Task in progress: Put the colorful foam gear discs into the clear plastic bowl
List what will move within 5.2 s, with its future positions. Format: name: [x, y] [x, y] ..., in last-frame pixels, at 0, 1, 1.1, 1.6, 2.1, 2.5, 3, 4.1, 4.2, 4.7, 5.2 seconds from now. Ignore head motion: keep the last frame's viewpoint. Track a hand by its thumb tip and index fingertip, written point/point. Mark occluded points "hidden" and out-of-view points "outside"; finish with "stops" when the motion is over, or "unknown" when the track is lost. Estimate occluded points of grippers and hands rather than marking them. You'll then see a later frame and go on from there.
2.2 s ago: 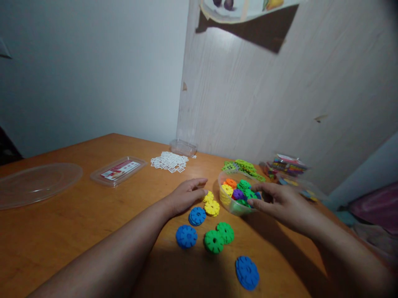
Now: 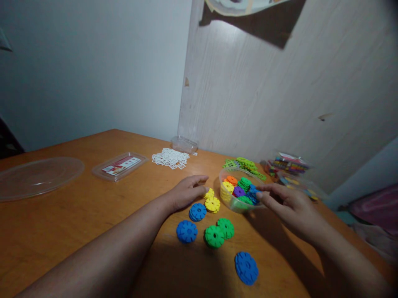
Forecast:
green foam gear disc: [215, 236] [230, 213] [245, 194] [245, 201] [245, 201] hidden hidden hidden hidden hidden hidden
green foam gear disc: [225, 228] [225, 228] [225, 228] [225, 228] [225, 228] [251, 193] [245, 200] hidden hidden hidden hidden
green foam gear disc: hidden [214, 236] [214, 236] [214, 236] [214, 236] [214, 236] [214, 236] [247, 199] [247, 200] [247, 200] hidden
green foam gear disc: hidden hidden hidden hidden hidden [225, 228] [225, 228] [225, 228] [225, 228] [226, 228] [239, 213]
right hand: [258, 195]/[254, 194] [232, 224]/[229, 211] [242, 206]/[241, 192] [251, 208]/[252, 214] [233, 240]/[235, 237] [252, 204]/[249, 192] [243, 222]/[245, 229] [255, 197]/[255, 191] [258, 196]/[256, 193] [233, 244]/[232, 235] [241, 225]/[236, 212]

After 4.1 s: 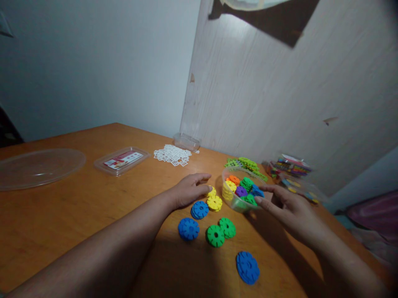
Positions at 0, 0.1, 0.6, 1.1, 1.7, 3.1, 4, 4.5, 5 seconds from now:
green foam gear disc: [227, 228] [227, 228] [228, 227] [242, 212] [250, 198] stops
right hand: [258, 198]/[258, 191] [261, 197]/[259, 193] [235, 243]/[234, 234] [244, 224]/[239, 211] [259, 200]/[256, 211] [260, 200]/[262, 217] [262, 192]/[266, 213] [256, 191]/[260, 215] unknown

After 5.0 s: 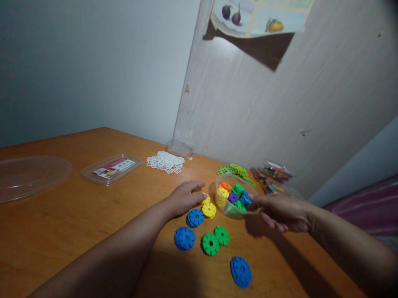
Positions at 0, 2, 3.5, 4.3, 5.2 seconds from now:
green foam gear disc: [222, 235] [222, 235] [221, 237] [243, 200] [239, 205]

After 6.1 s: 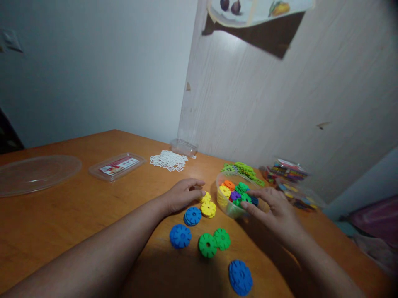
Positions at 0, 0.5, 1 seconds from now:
green foam gear disc: [208, 244] [208, 245] [216, 234]
right hand: [246, 203]/[248, 196] [223, 247]/[222, 245] [217, 247]/[212, 233]

